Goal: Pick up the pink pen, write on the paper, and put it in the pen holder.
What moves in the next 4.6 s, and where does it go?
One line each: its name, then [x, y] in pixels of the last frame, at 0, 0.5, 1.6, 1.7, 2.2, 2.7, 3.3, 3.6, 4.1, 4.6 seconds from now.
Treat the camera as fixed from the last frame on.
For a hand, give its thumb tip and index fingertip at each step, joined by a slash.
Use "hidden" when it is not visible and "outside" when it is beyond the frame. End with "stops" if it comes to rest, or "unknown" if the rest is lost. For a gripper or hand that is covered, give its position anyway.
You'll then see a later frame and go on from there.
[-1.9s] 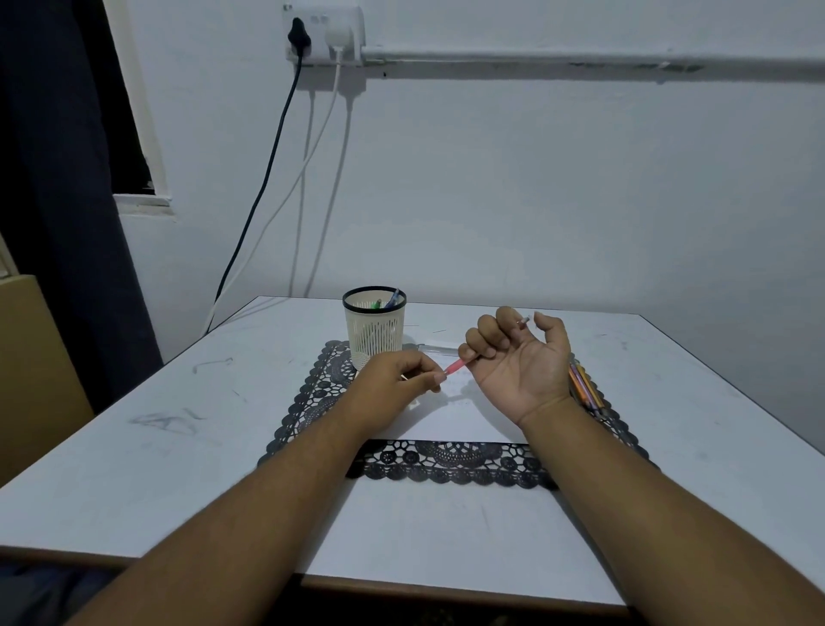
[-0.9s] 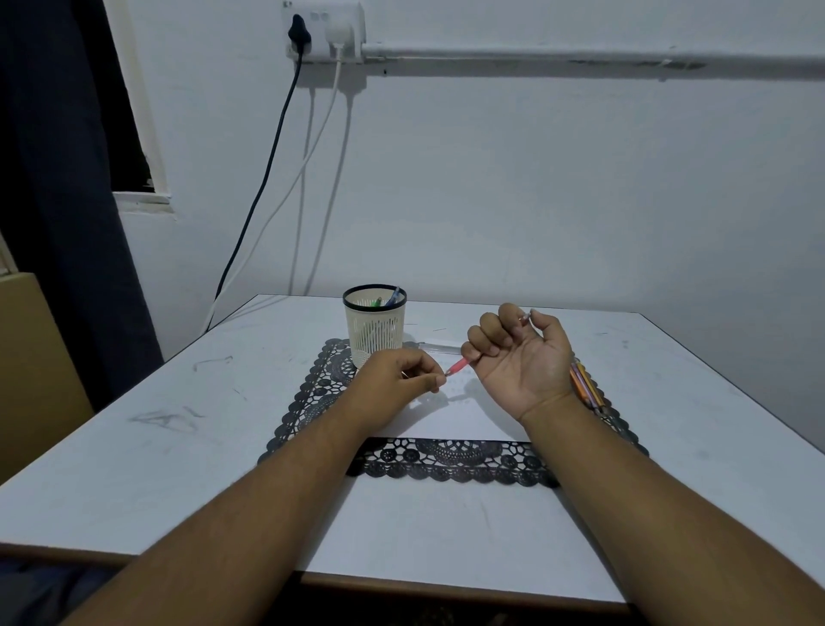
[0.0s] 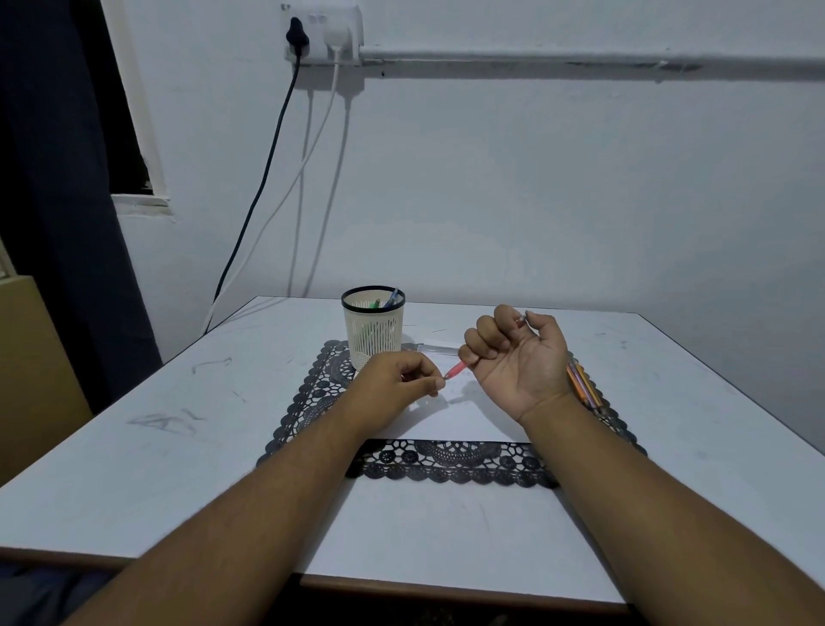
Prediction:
pink mechanical pencil: [486, 346] [486, 347] [486, 348] [486, 348] [486, 345] [489, 347] [495, 347] [494, 348] [493, 346] [504, 325]
left hand: [441, 382]/[441, 386] [443, 383]/[441, 387] [442, 383]/[442, 387] [443, 384]/[441, 388] [441, 383]/[441, 385] [442, 384]/[444, 387] [444, 384]/[447, 385] [444, 385]/[445, 387] [443, 382]/[445, 384] [412, 354]/[414, 359]
right hand: [520, 316]/[517, 338] [519, 317]/[517, 341] [517, 315]/[515, 339] [515, 317]/[514, 340] [527, 313]/[517, 337] [521, 318]/[519, 338] [530, 316]/[525, 337] [530, 316]/[524, 339] [529, 310]/[520, 335] [492, 316]/[479, 323]

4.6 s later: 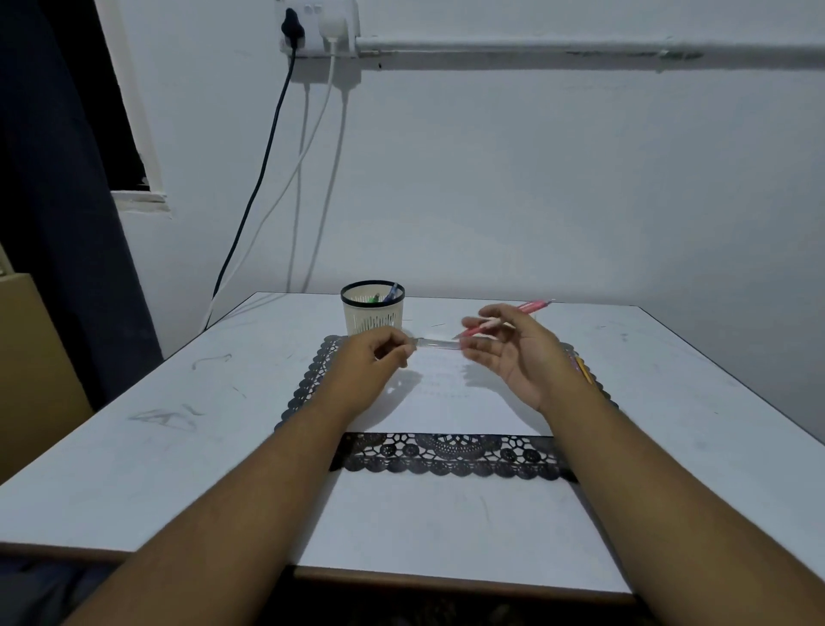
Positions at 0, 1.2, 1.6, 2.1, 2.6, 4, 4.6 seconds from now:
pink mechanical pencil: [503, 319] [538, 357] [520, 359] [512, 360] [510, 359] [520, 360] [522, 361]
left hand: [411, 349]/[413, 354] [439, 399]/[435, 375] [455, 423]/[440, 377] stops
right hand: [490, 310]/[478, 318] [499, 386]/[500, 380] [490, 394]/[492, 385] [483, 397]/[487, 388] [484, 395]/[487, 389] [492, 391]/[498, 386] [493, 395]/[500, 390]

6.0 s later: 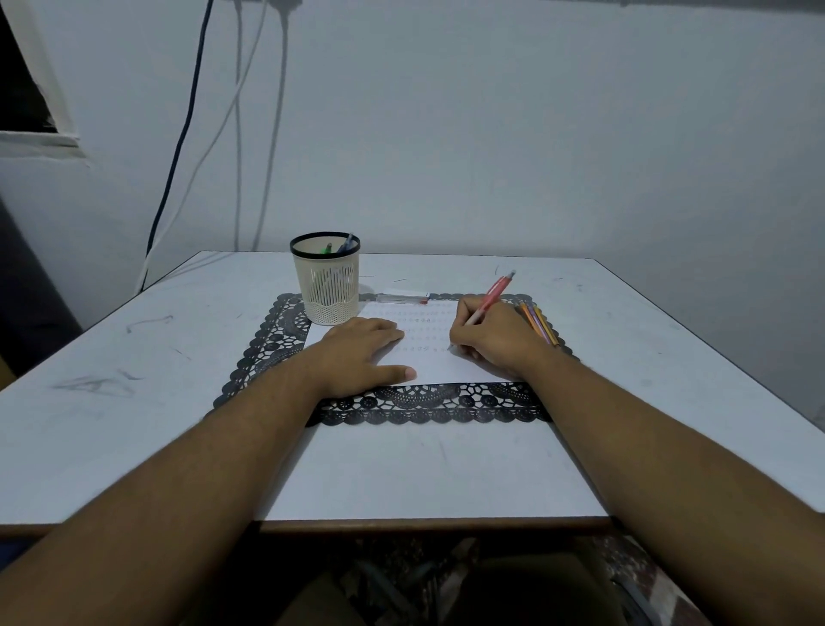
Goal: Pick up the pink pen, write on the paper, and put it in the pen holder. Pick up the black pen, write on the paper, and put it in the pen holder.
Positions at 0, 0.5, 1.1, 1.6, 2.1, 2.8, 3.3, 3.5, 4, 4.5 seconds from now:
pink mechanical pencil: [483, 307] [492, 305] [491, 308] [491, 306] [522, 295] [474, 265] [375, 171] [349, 193] [336, 252] [337, 248]
left hand: [412, 371]/[401, 328] [415, 373]/[402, 331] [415, 374]/[402, 331] [414, 373]/[402, 331] [404, 343]/[395, 312] [349, 296]/[278, 257] [347, 306]/[304, 266] [349, 303]/[291, 259] [341, 303]/[283, 261] [369, 276]/[361, 277]
right hand: [456, 341]/[466, 334] [461, 337]/[474, 332] [462, 342]/[478, 334] [463, 340]/[479, 333] [481, 313]/[483, 307] [465, 261]/[457, 267] [371, 169]/[382, 112] [350, 177]/[351, 144] [335, 213]/[330, 229] [420, 309]/[439, 324]

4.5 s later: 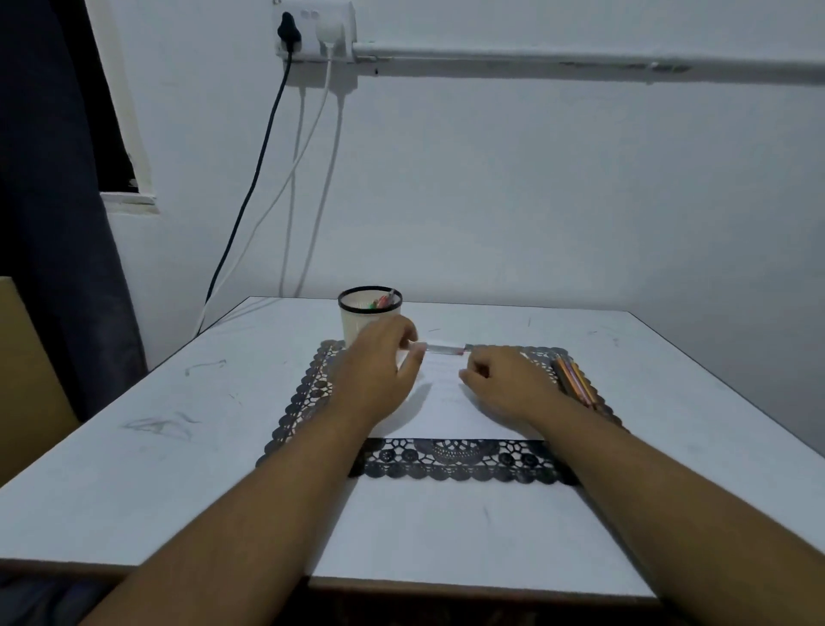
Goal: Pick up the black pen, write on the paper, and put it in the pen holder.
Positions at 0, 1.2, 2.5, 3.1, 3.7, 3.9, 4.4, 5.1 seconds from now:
black mechanical pencil: hidden [564, 386] [440, 380] [436, 384] [433, 395] [436, 405] [440, 407] [440, 414]
left hand: [418, 338]/[410, 338] [436, 404]/[434, 386] [432, 383]/[435, 377] [426, 386]/[431, 385] [424, 396]/[435, 390] [427, 404]/[439, 401] [431, 406]/[441, 402] [432, 411]/[441, 408]
right hand: [463, 369]/[482, 385] [552, 391]/[564, 382] [468, 367]/[465, 368] [469, 381]/[468, 387] [468, 387]/[466, 394] [459, 390]/[457, 397] [477, 408]/[476, 411] [474, 407]/[476, 410]

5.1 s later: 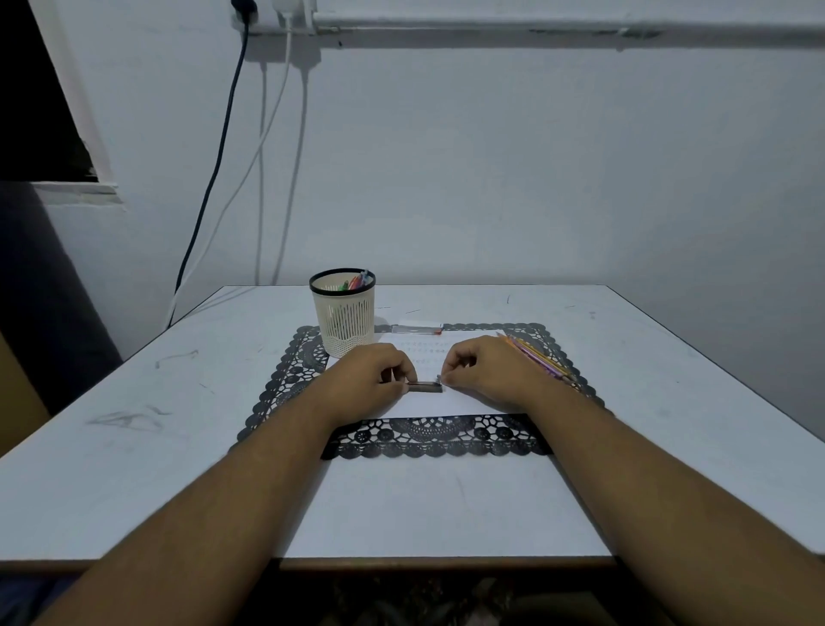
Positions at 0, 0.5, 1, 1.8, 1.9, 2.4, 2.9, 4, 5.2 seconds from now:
lead refill case with blue cap: [421, 324] [421, 324] [421, 324] [421, 324] [418, 320] [432, 302] [410, 325] [405, 325] [395, 316]
left hand: [404, 384]/[412, 380] [410, 385]/[419, 379] [414, 385]/[415, 378] [414, 377]/[419, 375] [414, 376]/[419, 374] [413, 374]/[416, 361] [403, 340]/[409, 323] [409, 329]/[403, 328] [406, 321]/[399, 307]
right hand: [446, 378]/[447, 380] [450, 372]/[443, 376] [457, 345]/[451, 352] [452, 321]/[442, 328] [450, 320]/[440, 326] [457, 306]/[451, 313] [421, 327]/[419, 334] [424, 329]/[414, 319] [415, 334]/[411, 337]

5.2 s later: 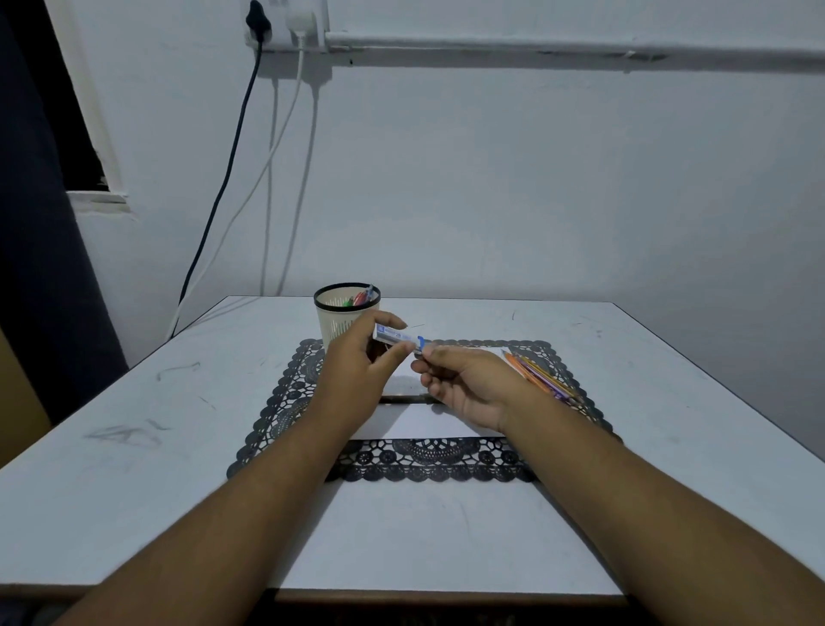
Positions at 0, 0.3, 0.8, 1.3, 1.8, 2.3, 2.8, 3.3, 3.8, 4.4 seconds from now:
lead refill case with blue cap: [401, 337] [403, 339] [402, 347] [406, 353] [410, 354] [411, 353] [408, 351] [410, 352] [410, 355] [383, 312]
left hand: [412, 340]/[405, 326] [415, 344]/[409, 336] [408, 354]/[406, 349] [410, 356]/[407, 353] [416, 359]/[414, 345] [417, 358]/[414, 345] [413, 356]/[410, 350] [414, 356]/[412, 348] [416, 359]/[412, 348] [395, 313]/[396, 296]
right hand: [420, 354]/[416, 356] [422, 352]/[416, 353] [433, 338]/[432, 343] [440, 338]/[433, 336] [439, 329]/[438, 334] [443, 325]/[441, 332] [443, 328]/[437, 328] [446, 323]/[443, 325] [465, 312]/[462, 312] [480, 314]/[478, 315]

